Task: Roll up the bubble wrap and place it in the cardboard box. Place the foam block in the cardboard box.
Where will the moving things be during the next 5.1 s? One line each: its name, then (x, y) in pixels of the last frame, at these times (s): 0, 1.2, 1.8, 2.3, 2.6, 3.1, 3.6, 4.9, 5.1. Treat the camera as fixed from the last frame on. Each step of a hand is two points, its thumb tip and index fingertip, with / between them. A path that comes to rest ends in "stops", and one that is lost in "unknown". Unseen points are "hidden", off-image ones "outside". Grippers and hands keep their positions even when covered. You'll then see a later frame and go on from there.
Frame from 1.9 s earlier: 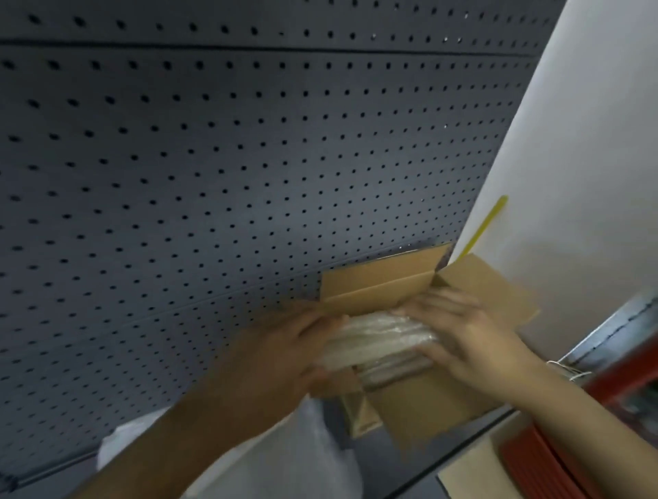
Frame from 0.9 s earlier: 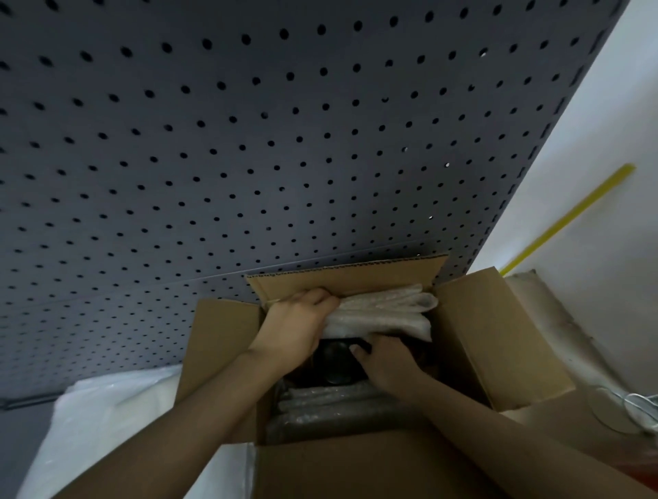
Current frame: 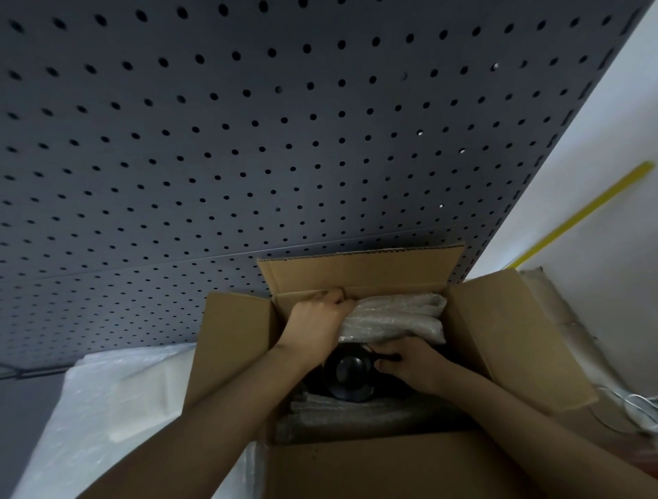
rolled bubble wrap: (386, 318) (357, 329) (359, 331) (368, 332) (373, 332) stops
white foam block: (152, 394) (152, 394) (152, 394) (152, 394) (152, 394) (152, 394) (171, 380) (2, 417) outside
left hand: (330, 327)/(349, 313) (320, 320)/(335, 320) (315, 327)/(331, 318) (250, 327)/(263, 301) (115, 363)/(128, 332) (19, 455)/(41, 426) (61, 453)/(81, 430) outside outside
right hand: (371, 359)/(359, 346) (384, 325)/(366, 313) (387, 333)/(375, 321) (309, 325)/(297, 309) (171, 325)/(162, 320) (92, 431)/(94, 392) (188, 450)/(171, 409) (33, 407)/(32, 380) outside/(6, 386)

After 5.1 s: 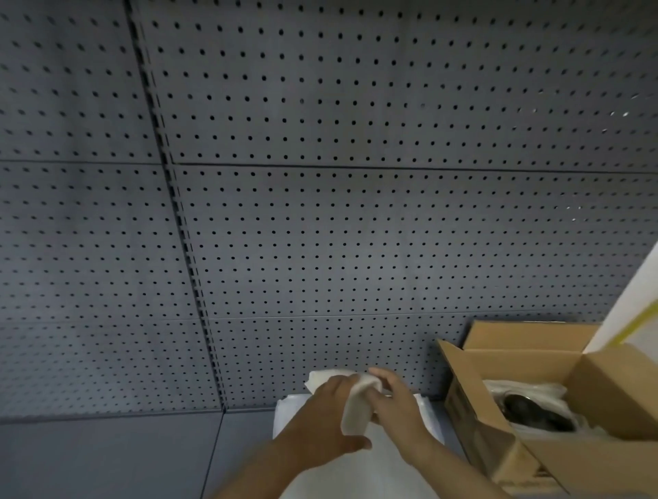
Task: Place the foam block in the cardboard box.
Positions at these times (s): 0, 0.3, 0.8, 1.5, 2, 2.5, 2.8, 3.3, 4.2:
white foam block: (352, 396) (353, 383) (426, 338) (535, 366) (494, 392) (489, 404) (486, 409) (482, 412) (500, 406)
left hand: (376, 440)/(364, 369) (350, 412)/(363, 364) (426, 333)/(422, 303) (505, 346)/(491, 326) (490, 369)/(490, 359) (487, 378)/(487, 369) (488, 377)/(488, 366) (489, 380)/(488, 367) (479, 363)/(478, 351)
right hand: (365, 386)/(366, 370) (370, 394)/(366, 367) (436, 346)/(446, 328) (544, 357)/(544, 348) (500, 376)/(498, 379) (482, 385)/(481, 371) (486, 390)/(480, 393) (483, 407)/(475, 401) (505, 405)/(495, 393)

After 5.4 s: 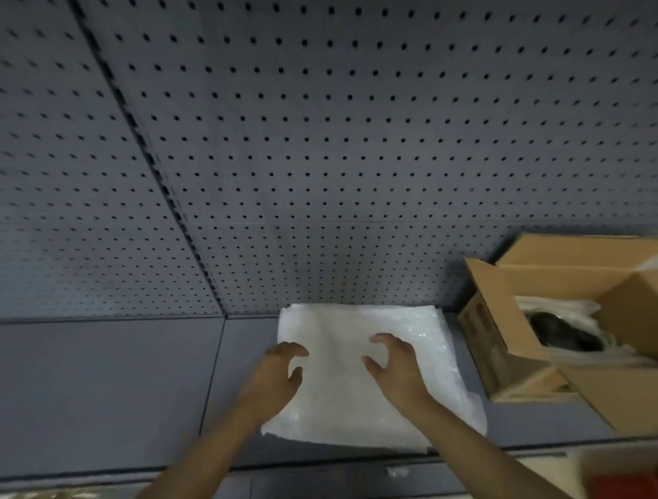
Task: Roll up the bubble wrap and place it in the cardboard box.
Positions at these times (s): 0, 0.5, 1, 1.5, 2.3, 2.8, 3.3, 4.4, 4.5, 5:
folded bubble wrap sheet: (355, 370) (355, 370) (355, 370) (365, 372) (364, 361) (352, 366) (333, 357) (319, 362) (320, 362) (348, 324)
left hand: (299, 366)/(308, 351) (324, 372)/(325, 353) (307, 363)/(290, 338) (305, 373)/(293, 361) (298, 344)/(296, 341) (296, 358)/(288, 333) (306, 348)/(315, 344) (299, 355)/(309, 349) (299, 354)/(309, 349) (321, 316)/(325, 301)
right hand: (362, 360)/(367, 341) (386, 381)/(395, 366) (397, 383)/(404, 367) (417, 383)/(436, 362) (431, 356)/(437, 344) (403, 355)/(409, 350) (343, 337)/(342, 327) (330, 353)/(349, 334) (331, 352)/(351, 335) (368, 319)/(355, 312)

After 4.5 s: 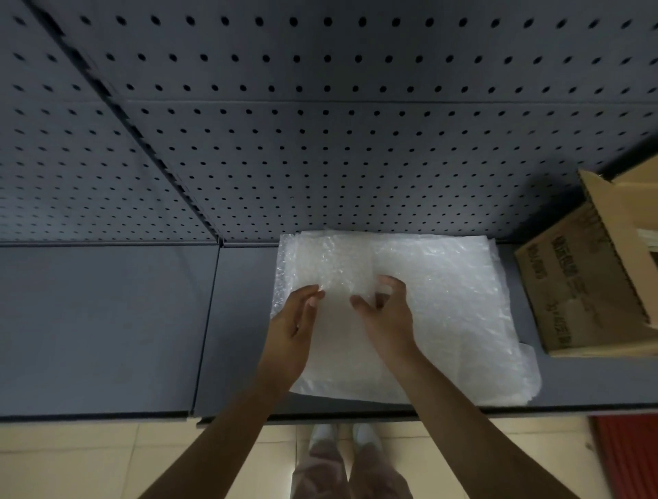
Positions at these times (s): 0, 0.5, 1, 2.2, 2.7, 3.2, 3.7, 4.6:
folded bubble wrap sheet: (339, 307) (383, 267) (438, 225) (486, 242) (511, 262) (508, 282) (501, 284) (497, 282)
left hand: (312, 299)/(325, 291) (344, 255)/(351, 234) (414, 209)/(414, 184) (485, 229)/(532, 152) (549, 304)/(548, 182) (551, 349)/(506, 188) (542, 323)/(483, 212) (519, 261)/(489, 219)
right hand: (353, 295)/(378, 273) (413, 261)/(393, 250) (459, 215)/(436, 203) (502, 223)/(548, 174) (520, 237)/(571, 186) (521, 250)/(568, 190) (553, 245)/(576, 191) (513, 319)/(522, 213)

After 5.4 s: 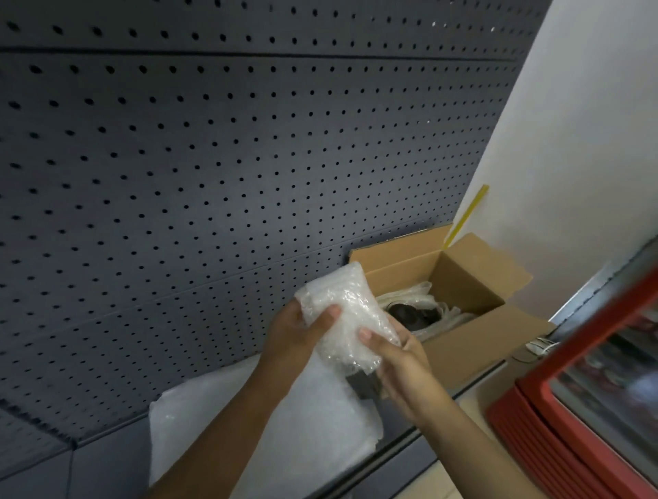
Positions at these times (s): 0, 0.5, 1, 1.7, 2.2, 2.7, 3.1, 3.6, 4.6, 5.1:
folded bubble wrap sheet: (347, 318) (463, 274) (438, 296) (415, 302) (416, 300) (419, 293) stops
dark spotted ceramic vessel: (413, 317) (413, 317) (421, 312) (417, 313) (418, 315) (418, 315) (418, 316) (424, 313) stops
left hand: (340, 309)/(335, 298) (429, 289)/(420, 285) (426, 320)/(407, 291) (425, 325)/(403, 291) (424, 328)/(404, 292) (427, 329)/(405, 295) (431, 327)/(406, 291) (435, 324)/(406, 291) (435, 323)/(404, 293) (438, 318)/(406, 291)
right hand: (354, 334)/(352, 308) (474, 282)/(469, 273) (439, 283)/(432, 284) (421, 296)/(400, 291) (423, 296)/(405, 297) (443, 306)/(441, 309) (442, 300)/(436, 307) (447, 308)/(430, 306) (451, 312)/(430, 298) (451, 309)/(431, 293)

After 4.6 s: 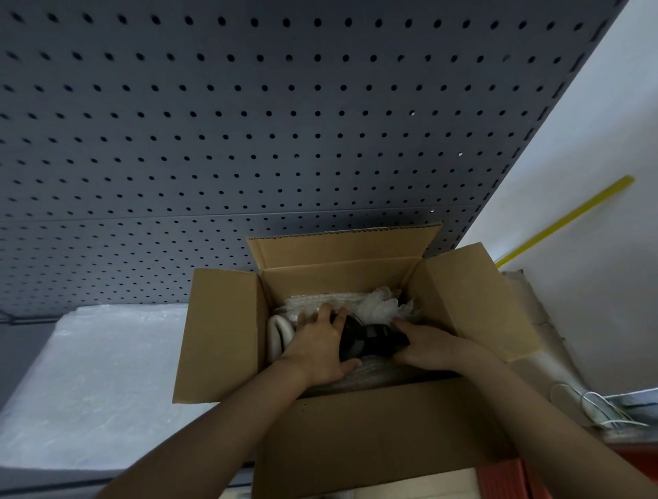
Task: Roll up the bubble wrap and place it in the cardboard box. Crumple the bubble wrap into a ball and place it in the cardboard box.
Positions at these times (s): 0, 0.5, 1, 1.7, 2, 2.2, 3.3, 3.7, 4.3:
clear bubble wrap sheet: (113, 381) (113, 381) (113, 381) (113, 381) (113, 381) (111, 378) (68, 374) (76, 367) (81, 379)
dark spotted ceramic vessel: (368, 340) (365, 337) (340, 339) (340, 339) (340, 339) hidden hidden hidden hidden
left hand: (361, 359)/(347, 303) (361, 357)/(349, 302) (282, 301)/(279, 252) (54, 381)/(67, 342) (102, 404)/(119, 373) (105, 398)/(123, 373) (57, 379)/(82, 360) (62, 376)/(86, 356) (75, 375)/(97, 358)
right hand: (389, 355)/(383, 321) (392, 352)/(386, 317) (326, 315)/(328, 279) (109, 376)/(131, 346) (153, 383)/(201, 362) (135, 377)/(179, 358) (107, 359)/(133, 342) (111, 362)/(128, 335) (134, 376)/(122, 368)

